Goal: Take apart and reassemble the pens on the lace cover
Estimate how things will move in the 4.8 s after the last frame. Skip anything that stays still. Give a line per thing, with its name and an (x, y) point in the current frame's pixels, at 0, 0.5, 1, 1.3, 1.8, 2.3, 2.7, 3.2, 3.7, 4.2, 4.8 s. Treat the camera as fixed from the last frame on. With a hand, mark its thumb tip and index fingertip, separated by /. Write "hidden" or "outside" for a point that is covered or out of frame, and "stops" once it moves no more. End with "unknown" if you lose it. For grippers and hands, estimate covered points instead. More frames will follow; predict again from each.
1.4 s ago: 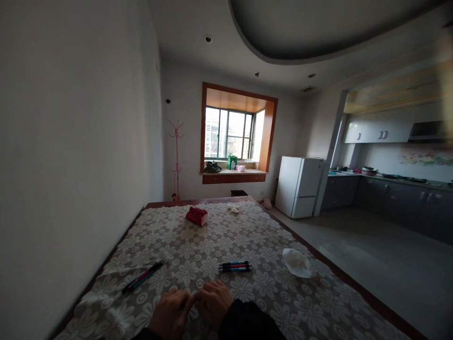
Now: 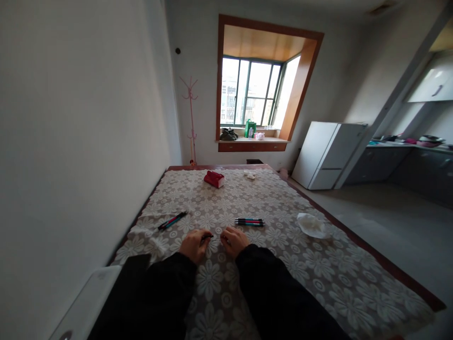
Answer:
right hand: (223, 239)/(222, 240) (224, 237)/(223, 239) (222, 242)/(222, 240) (221, 243)/(221, 242) (228, 241)/(225, 240) (225, 244)/(223, 243) (227, 242)/(219, 238) (236, 240)/(227, 237) (231, 244)/(224, 239) (231, 237)/(228, 238) (229, 235)/(228, 238)

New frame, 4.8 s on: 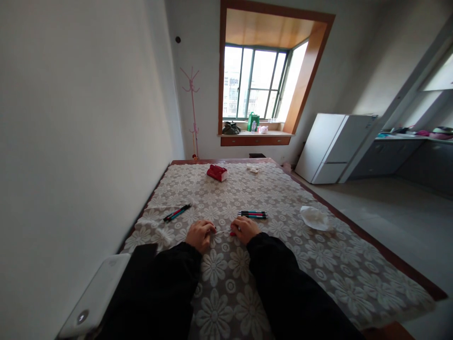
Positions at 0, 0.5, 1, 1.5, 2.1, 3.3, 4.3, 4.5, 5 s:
left hand: (209, 233)/(216, 234) (207, 236)/(214, 231) (205, 232)/(213, 228) (205, 234)/(213, 223) (210, 232)/(214, 228) (205, 236)/(212, 232) (213, 232)/(219, 229) (212, 234)/(220, 228) (210, 236)/(221, 235)
right hand: (232, 226)/(232, 229) (234, 232)/(234, 230) (235, 236)/(232, 234) (240, 223)/(235, 223) (235, 228)/(233, 228) (241, 224)/(239, 226) (231, 226)/(230, 227) (229, 228)/(229, 229) (228, 230)/(228, 231)

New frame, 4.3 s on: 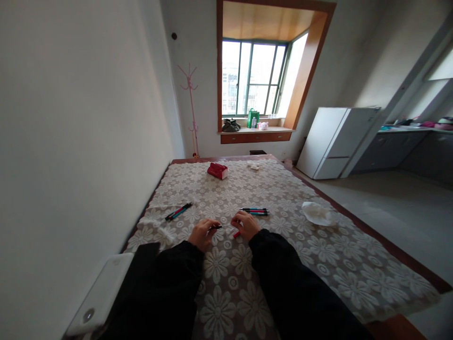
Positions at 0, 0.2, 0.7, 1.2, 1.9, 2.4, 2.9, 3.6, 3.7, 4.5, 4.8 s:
pink and black pen: (237, 235) (237, 235) (235, 235) hidden hidden hidden hidden hidden hidden (228, 228) (228, 230)
left hand: (215, 230)/(220, 226) (213, 231)/(222, 225) (212, 233)/(222, 232) (210, 234)/(220, 232) (213, 235)/(224, 233) (211, 236)/(224, 226) (211, 238)/(227, 226) (220, 229)/(222, 230) stops
right hand: (232, 223)/(232, 224) (231, 225)/(230, 226) (230, 227)/(229, 228) (234, 229)/(231, 228) (232, 226)/(231, 227) (231, 225)/(230, 226) (229, 226)/(228, 226) (228, 233)/(225, 230) (237, 236)/(230, 230) (230, 231)/(226, 229) (234, 233)/(227, 229)

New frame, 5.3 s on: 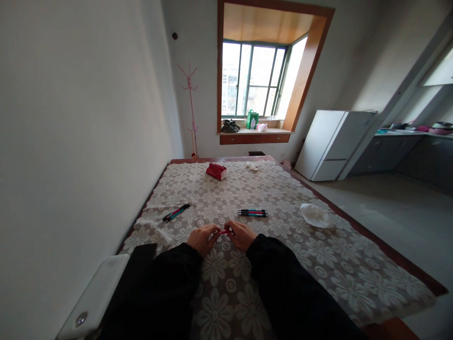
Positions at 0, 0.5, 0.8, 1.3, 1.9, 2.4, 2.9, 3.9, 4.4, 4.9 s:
pink and black pen: (224, 231) (224, 230) (222, 229) (223, 230) (224, 229) (224, 228) (224, 228) (225, 227) stops
left hand: (220, 233)/(221, 233) (210, 240)/(223, 227) (215, 233)/(218, 229) (217, 234)/(219, 229) (217, 232)/(219, 229) (216, 231)/(219, 229) (218, 230)/(219, 227) (213, 225)/(213, 233) (205, 219)/(206, 228) (208, 221)/(208, 231)
right hand: (229, 234)/(225, 230) (231, 233)/(225, 231) (231, 231)/(226, 230) (229, 233)/(227, 228) (228, 229)/(229, 229) (229, 229)/(231, 230) (231, 225)/(234, 232) (230, 226)/(233, 228) (235, 221)/(234, 221) (232, 222)/(235, 227)

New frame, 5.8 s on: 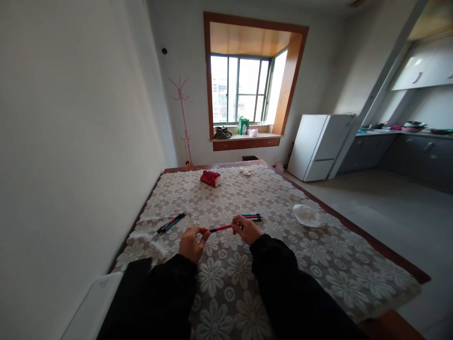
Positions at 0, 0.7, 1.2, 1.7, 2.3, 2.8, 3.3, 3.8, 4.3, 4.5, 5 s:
pink and black pen: (222, 228) (245, 223) stops
blue and black pen: (173, 224) (173, 224) (175, 223) (175, 224) (195, 223) (215, 230) (226, 232) (221, 240) stops
pink and black pen: (171, 223) (171, 223) hidden hidden (189, 220) stops
left hand: (208, 233)/(208, 233) (196, 233)/(192, 222) (189, 232)/(182, 223) (180, 235)/(181, 224) (184, 231)/(190, 217) (205, 235)/(207, 225) (214, 237)/(212, 222) (216, 243)/(218, 241) (212, 236)/(211, 252) (218, 244)/(218, 236) (216, 241)/(215, 244)
right hand: (233, 227)/(232, 225) (256, 222)/(254, 224) (255, 222)/(255, 222) (255, 222)/(256, 222) (247, 219)/(248, 221) (224, 241)/(222, 237) (224, 232)/(221, 235) (226, 241)/(225, 244) (222, 242)/(225, 244) stops

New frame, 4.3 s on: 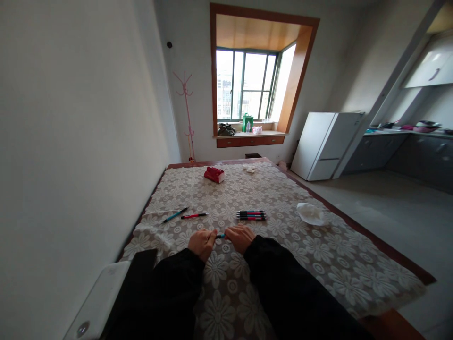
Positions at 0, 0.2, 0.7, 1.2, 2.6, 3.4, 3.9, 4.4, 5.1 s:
blue and black pen: (221, 236) (223, 234) (222, 234) (222, 236) (238, 229) (247, 226) (247, 227) (247, 226) hidden
left hand: (216, 230)/(214, 245) (221, 238)/(221, 231) (219, 236)/(218, 239) (218, 232)/(216, 244) (211, 231)/(213, 229) (212, 232)/(216, 232) (218, 240)/(220, 239) (213, 236)/(215, 233) (209, 236)/(215, 231)
right hand: (225, 237)/(227, 238) (227, 236)/(228, 234) (226, 235)/(225, 236) (225, 237)/(225, 238) (235, 227)/(233, 219) (228, 237)/(224, 237) (228, 238)/(225, 238) (234, 234)/(229, 235) (230, 235)/(226, 234)

